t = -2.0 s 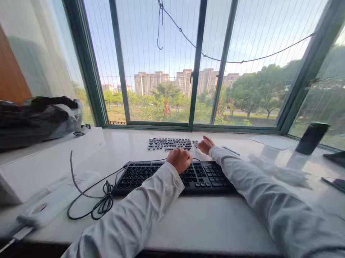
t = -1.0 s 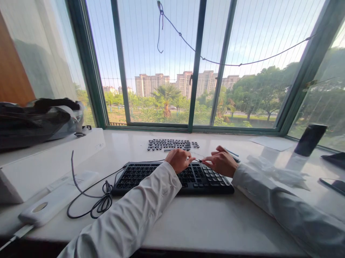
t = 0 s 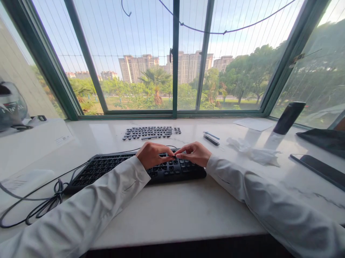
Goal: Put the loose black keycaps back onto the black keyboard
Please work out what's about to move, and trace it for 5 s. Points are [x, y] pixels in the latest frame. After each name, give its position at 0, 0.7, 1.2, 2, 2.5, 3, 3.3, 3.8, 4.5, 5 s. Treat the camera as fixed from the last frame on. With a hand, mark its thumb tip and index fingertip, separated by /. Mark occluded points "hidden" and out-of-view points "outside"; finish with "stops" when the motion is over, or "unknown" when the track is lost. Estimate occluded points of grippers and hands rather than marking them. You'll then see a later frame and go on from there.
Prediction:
black keycap: [175, 156] [171, 166] stops
left hand: [174, 159]/[173, 156] [168, 165]/[173, 166] [169, 169]/[172, 166] [172, 167]/[171, 165] [173, 168]/[172, 166] [173, 169]/[171, 167] [172, 169]/[171, 167] [173, 170]/[171, 168] [173, 170]/[171, 167] [170, 155]/[166, 155]
right hand: [176, 156]/[176, 155] [173, 166]/[175, 166] [172, 169]/[175, 166] [173, 168]/[175, 168] [173, 169]/[175, 168] [172, 166]/[174, 166] stops

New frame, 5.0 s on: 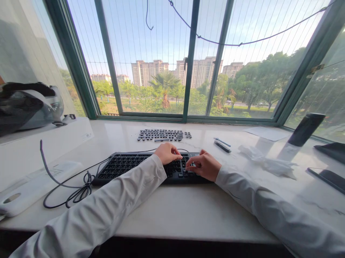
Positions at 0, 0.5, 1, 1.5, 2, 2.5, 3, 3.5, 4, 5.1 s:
black keycap: [189, 137] [189, 137] [189, 136] [191, 139] [188, 152] [189, 156] [189, 163] [189, 164] stops
left hand: [183, 158]/[179, 157] [186, 149]/[175, 154] [181, 150]/[175, 153] [182, 149]/[176, 153] [189, 156]/[190, 150] [191, 158]/[187, 155] [183, 161]/[189, 164] [184, 164]/[190, 166] [186, 167]/[184, 168] [183, 159]/[181, 161]
right hand: [186, 167]/[187, 167] [198, 146]/[199, 147] [192, 138]/[193, 138] [192, 139]/[194, 139] [190, 154]/[191, 154] [191, 156]/[189, 155] [190, 164]/[190, 162] [190, 166]/[190, 163] [192, 168]/[196, 171] [192, 167]/[193, 169]

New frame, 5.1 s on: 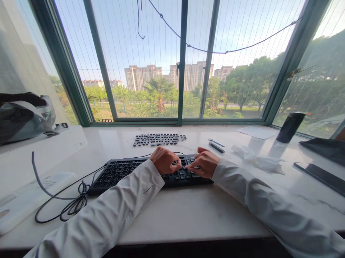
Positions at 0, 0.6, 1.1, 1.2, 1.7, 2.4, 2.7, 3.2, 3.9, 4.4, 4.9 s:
black keycap: hidden [184, 139] [184, 139] [184, 139] [185, 138] [185, 158] [185, 159] [184, 161] [185, 164] stops
left hand: [178, 162]/[177, 164] [180, 156]/[174, 161] [178, 155]/[174, 159] [178, 155]/[174, 159] [178, 155]/[173, 158] [181, 159]/[186, 158] [183, 159]/[186, 159] [182, 162]/[184, 161] [182, 164]/[184, 165] [182, 166]/[183, 166] [183, 166]/[182, 167]
right hand: [188, 170]/[189, 172] [196, 148]/[196, 148] [187, 139]/[189, 139] [187, 139]/[189, 139] [187, 138]/[188, 138] [184, 160]/[186, 159] [185, 159]/[187, 159] [186, 161]/[186, 161] [186, 164]/[186, 162] [186, 164]/[186, 163] [188, 168]/[193, 170]

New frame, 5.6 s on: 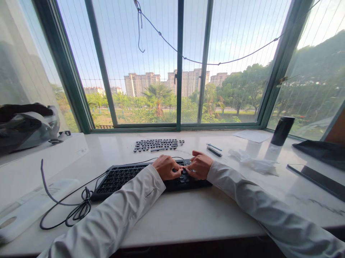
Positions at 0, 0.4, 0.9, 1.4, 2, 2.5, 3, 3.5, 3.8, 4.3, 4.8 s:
black keycap: hidden [180, 143] [180, 143] [180, 144] [178, 148] [180, 159] [181, 166] [181, 168] stops
left hand: [181, 170]/[181, 171] [177, 162]/[175, 164] [173, 154]/[170, 159] [172, 155]/[169, 158] [174, 156]/[173, 153] [179, 160]/[182, 159] [180, 166]/[181, 166] [180, 168]/[181, 169] [178, 167]/[180, 170] stops
right hand: [187, 170]/[191, 173] [186, 168]/[189, 172] [191, 147]/[193, 150] [179, 145]/[184, 144] [179, 148]/[183, 150] [181, 160]/[182, 162] [183, 167]/[180, 167] [183, 169]/[181, 168] [181, 172]/[180, 169] stops

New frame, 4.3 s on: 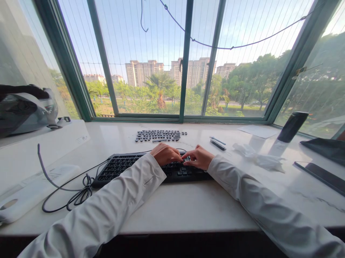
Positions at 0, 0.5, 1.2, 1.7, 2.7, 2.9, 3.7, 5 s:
black keycap: hidden hidden hidden hidden [185, 133] [185, 133] [186, 133] [184, 151]
left hand: [179, 160]/[182, 163] [179, 161]/[183, 163] [178, 162]/[182, 163] [177, 162]/[177, 166] [174, 152]/[176, 155] [173, 151]/[175, 153] [173, 150]/[173, 152] [183, 153]/[185, 151]
right hand: [183, 164]/[182, 160] [183, 164]/[182, 160] [182, 165]/[182, 159] [183, 164]/[187, 167] [193, 146]/[193, 148] [194, 143]/[196, 145] [187, 134]/[189, 134] [185, 152]/[186, 152]

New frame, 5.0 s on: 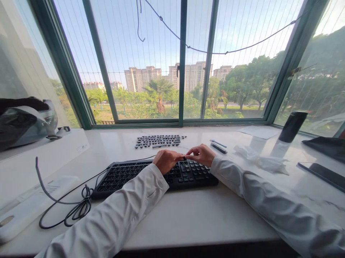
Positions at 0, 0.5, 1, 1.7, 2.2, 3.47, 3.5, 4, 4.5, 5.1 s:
left hand: [183, 158]/[186, 157] [185, 161]/[185, 158] [182, 158]/[182, 157] [178, 165]/[187, 163] [181, 164]/[186, 163] [173, 157]/[174, 157] stops
right hand: [186, 157]/[186, 157] [186, 157]/[185, 158] [186, 161]/[187, 161] [187, 163]/[188, 161] [190, 164]/[194, 168] [199, 148]/[199, 148] [199, 148]/[199, 148] [187, 140]/[190, 142] [187, 137]/[187, 137] [187, 135]/[189, 135]

